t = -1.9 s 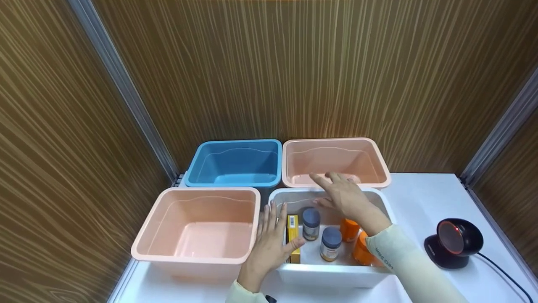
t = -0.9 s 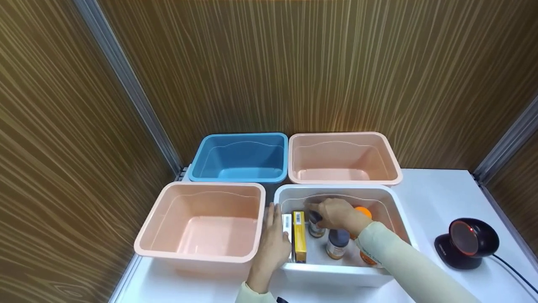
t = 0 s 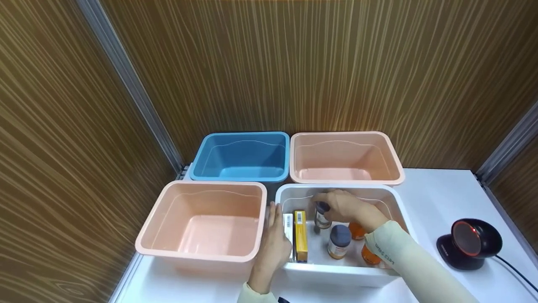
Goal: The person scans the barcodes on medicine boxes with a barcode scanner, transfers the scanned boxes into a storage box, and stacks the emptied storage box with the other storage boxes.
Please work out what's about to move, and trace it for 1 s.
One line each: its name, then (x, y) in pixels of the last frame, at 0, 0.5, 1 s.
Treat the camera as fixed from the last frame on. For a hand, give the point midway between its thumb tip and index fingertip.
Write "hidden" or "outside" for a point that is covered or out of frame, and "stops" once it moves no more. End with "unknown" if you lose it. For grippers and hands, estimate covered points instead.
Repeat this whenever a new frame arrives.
grey-capped medicine bottle: (323, 215) (331, 207) (346, 193)
right hand: (322, 209) (327, 195) (345, 184)

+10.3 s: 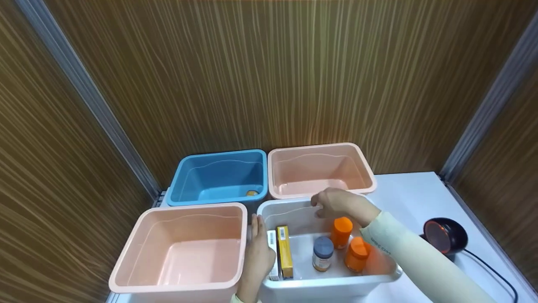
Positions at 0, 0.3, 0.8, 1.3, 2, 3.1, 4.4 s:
orange medicine bottle: (340, 232) (340, 232) (343, 240) (339, 237) (328, 212) (368, 200) (416, 224)
right hand: (318, 210) (324, 222) (343, 231) (341, 229) (331, 204) (369, 190) (415, 215)

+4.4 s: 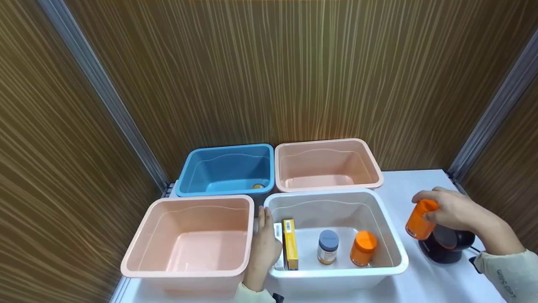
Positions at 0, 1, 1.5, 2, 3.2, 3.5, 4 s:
orange medicine bottle: (422, 219) (414, 233) (414, 231) (418, 215) (425, 221) (422, 218) (402, 182)
right hand: (421, 210) (415, 226) (410, 221) (416, 203) (424, 210) (421, 207) (402, 170)

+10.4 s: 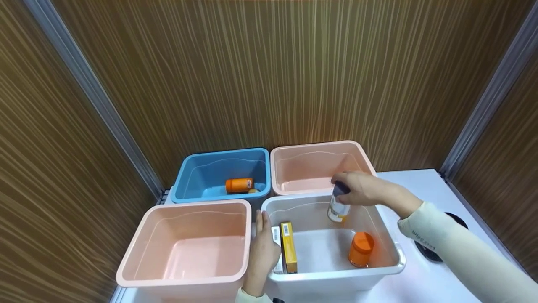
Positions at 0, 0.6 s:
grey-capped medicine bottle: (340, 204) (357, 199)
right hand: (338, 191) (354, 190)

